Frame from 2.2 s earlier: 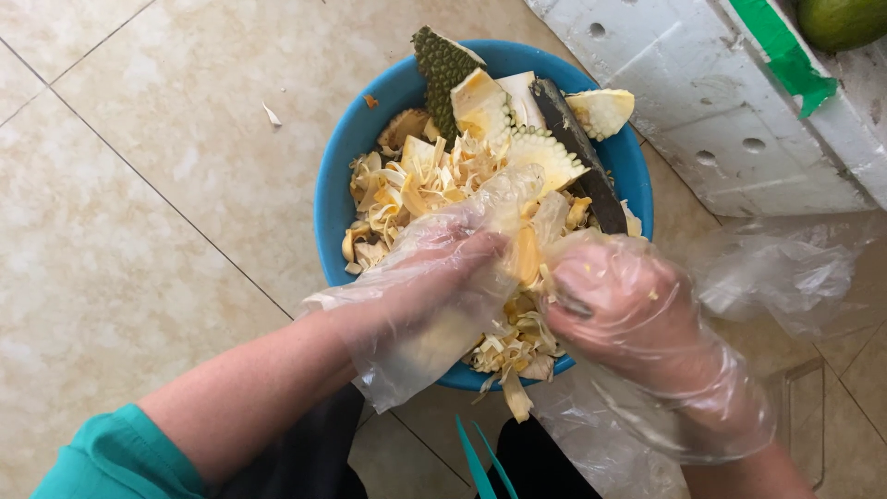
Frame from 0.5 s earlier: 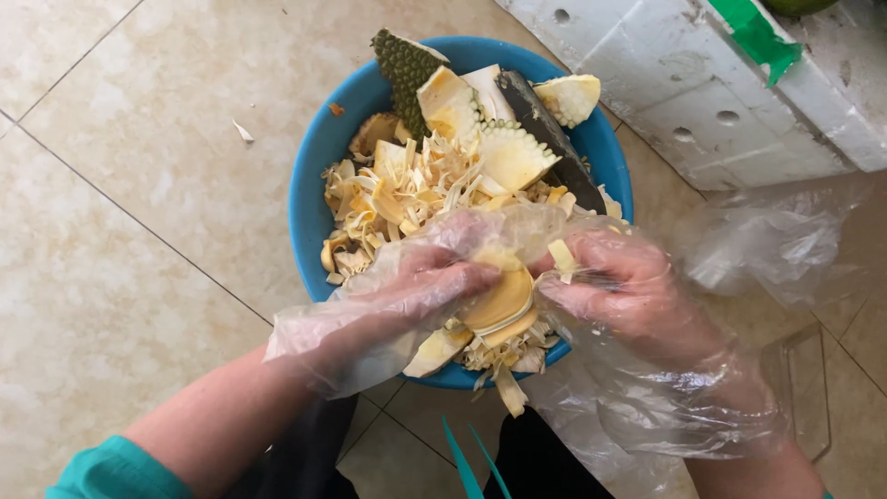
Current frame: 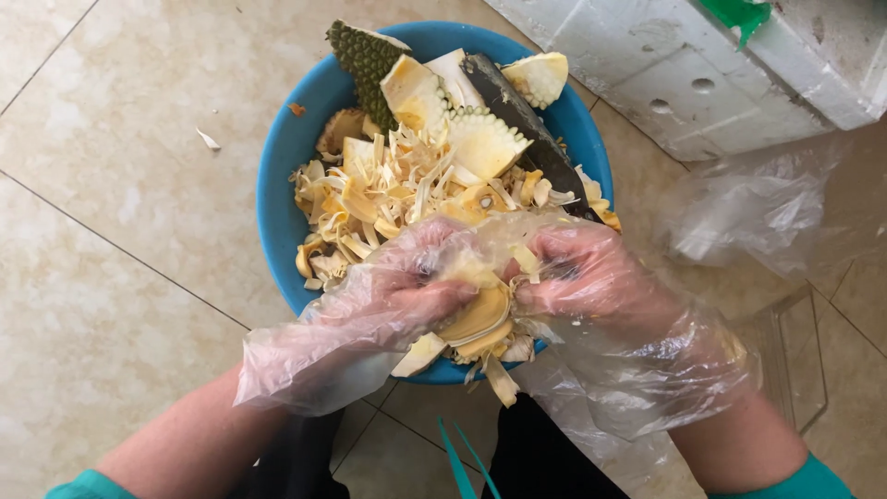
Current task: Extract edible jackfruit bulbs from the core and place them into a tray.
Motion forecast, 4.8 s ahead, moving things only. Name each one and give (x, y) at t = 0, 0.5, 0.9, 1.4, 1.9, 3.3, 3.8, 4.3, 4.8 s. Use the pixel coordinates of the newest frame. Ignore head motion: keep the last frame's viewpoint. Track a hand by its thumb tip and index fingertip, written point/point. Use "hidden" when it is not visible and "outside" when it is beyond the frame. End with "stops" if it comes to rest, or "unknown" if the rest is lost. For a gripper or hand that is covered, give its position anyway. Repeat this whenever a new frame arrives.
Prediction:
yellow jackfruit bulb cluster: (480, 310) (488, 313) (489, 312) (488, 305) (476, 301) (415, 204) (449, 217) (467, 229) (449, 283)
bunch of pale jackfruit fiber strips: (527, 262) hidden hidden hidden (551, 256) (525, 251) (508, 232) (514, 226) hidden
left hand: (475, 288)/(494, 260) (479, 305)/(482, 284) (484, 304)/(481, 280) (485, 321)/(489, 277) (439, 291)/(422, 230) (379, 191)/(367, 140) (429, 216)/(405, 179) (415, 204)/(399, 191) (435, 244)/(450, 244)
right hand: (503, 292)/(503, 281) (509, 304)/(482, 285) (533, 307)/(499, 282) (513, 311)/(515, 297) (537, 303)/(552, 280) (535, 258)/(536, 230) (486, 245)/(515, 238) (512, 222)/(513, 229) (503, 237)/(513, 223)

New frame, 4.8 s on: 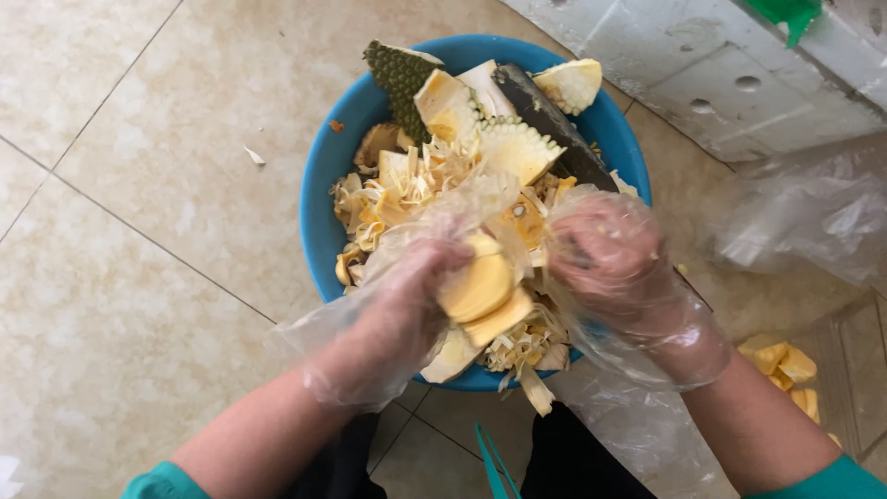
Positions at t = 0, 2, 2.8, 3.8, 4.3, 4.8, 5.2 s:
yellow jackfruit bulb cluster: (481, 288) (534, 258) (482, 254) (494, 264) (488, 279) (492, 320) (484, 300)
bunch of pale jackfruit fiber strips: hidden hidden (561, 241) (533, 256) (541, 252) (542, 260) (526, 248)
left hand: (468, 250)/(482, 250) (421, 225)/(370, 149) (456, 249)/(492, 195) (497, 274)/(484, 227) (495, 262)/(501, 259) (472, 298)/(506, 273) (455, 316)/(491, 210)
right hand: (534, 243)/(545, 229) (577, 267)/(510, 247) (529, 274)/(532, 227) (525, 277)/(523, 253) (535, 278)/(531, 269) (557, 278)/(543, 283) (540, 276)/(532, 234)

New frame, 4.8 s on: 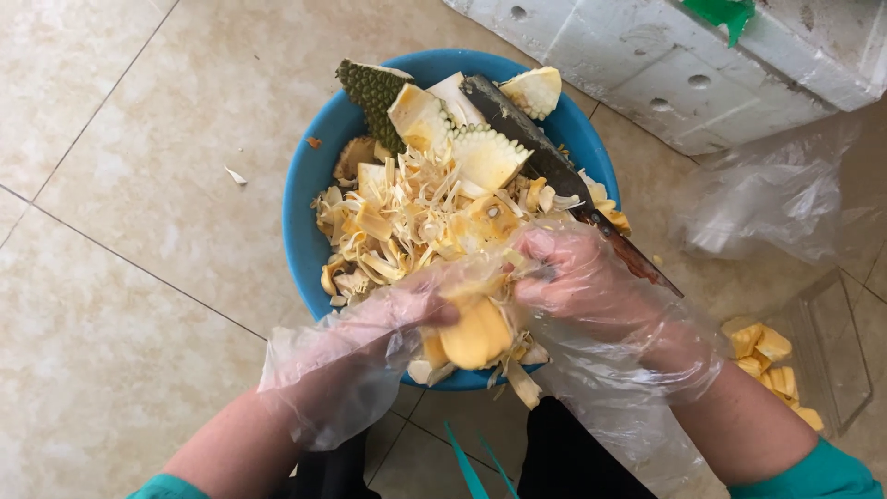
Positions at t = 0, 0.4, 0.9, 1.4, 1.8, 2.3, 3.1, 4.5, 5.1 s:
yellow jackfruit bulb cluster: (474, 322) (464, 302) (443, 280) (459, 308) (471, 320) (465, 305) (464, 276) (478, 274) (476, 259)
bunch of pale jackfruit fiber strips: (518, 261) (502, 249) (523, 256) (513, 271) (516, 278) (533, 254) (505, 256) (559, 242) (550, 244)
left hand: (453, 301)/(485, 275) (435, 319)/(466, 215) (420, 276)/(391, 185) (417, 344)/(418, 193) (439, 350)/(430, 199) (455, 322)/(423, 182) (464, 314)/(395, 179) (431, 220)/(435, 195) (482, 283)/(467, 226)
right hand: (534, 276)/(521, 282) (517, 275)/(506, 236) (511, 294)/(502, 272) (505, 306)/(509, 290) (513, 298)/(537, 308) (532, 295)/(531, 280) (505, 265)/(519, 277) (528, 276)/(523, 243) (515, 296)/(520, 258)

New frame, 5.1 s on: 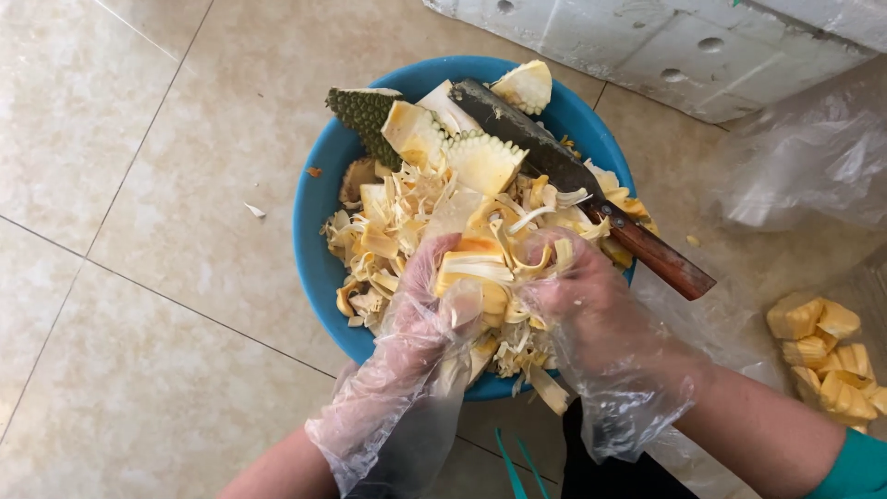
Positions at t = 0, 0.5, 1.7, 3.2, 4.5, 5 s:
yellow jackfruit bulb cluster: (474, 277) (460, 270) (470, 287) (460, 333) (435, 285) (391, 301)
bunch of pale jackfruit fiber strips: (546, 255) (522, 241) (499, 253) (546, 210) (571, 241) (539, 228)
left hand: (484, 301)/(467, 241) (483, 291)/(460, 243) (481, 296)/(462, 261) (444, 338)/(483, 254) (432, 326)/(394, 196) (360, 281)/(416, 215)
right hand: (515, 314)/(517, 273) (499, 297)/(494, 239) (503, 288)/(522, 279) (562, 213)/(565, 215) (582, 248)/(591, 253) (551, 271)/(546, 201)

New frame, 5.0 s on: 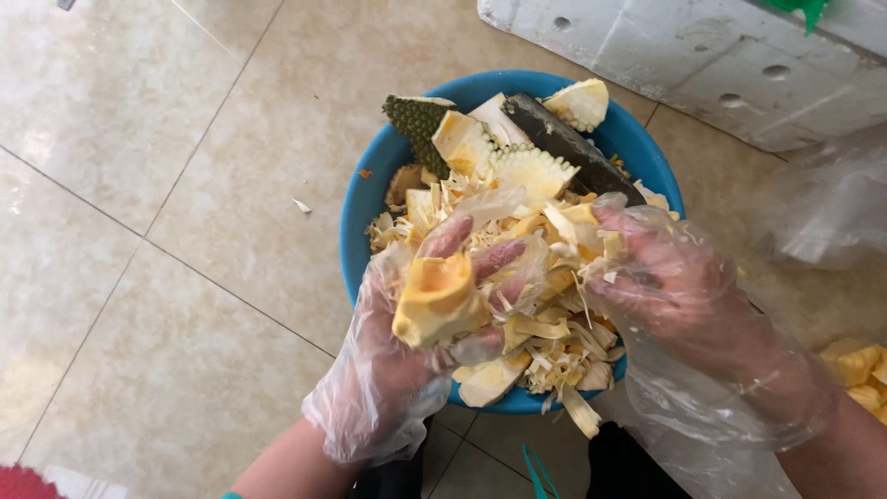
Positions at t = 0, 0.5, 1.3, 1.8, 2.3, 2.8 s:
yellow jackfruit bulb cluster: (438, 299) (394, 257) (463, 219) (440, 218) (518, 247) (538, 263)
bunch of pale jackfruit fiber strips: (588, 241) (547, 235) (734, 267) (637, 306) (606, 266) (631, 255)
left hand: (412, 278)/(467, 219) (367, 208)/(430, 186) (432, 192)/(472, 167) (391, 205)/(442, 178) (422, 227)/(492, 188) (453, 265)/(521, 217)
right hand: (597, 285)/(596, 215) (522, 299)/(544, 208) (851, 187)/(710, 185) (627, 375)/(574, 335) (586, 291)/(591, 278) (628, 290)/(618, 286)

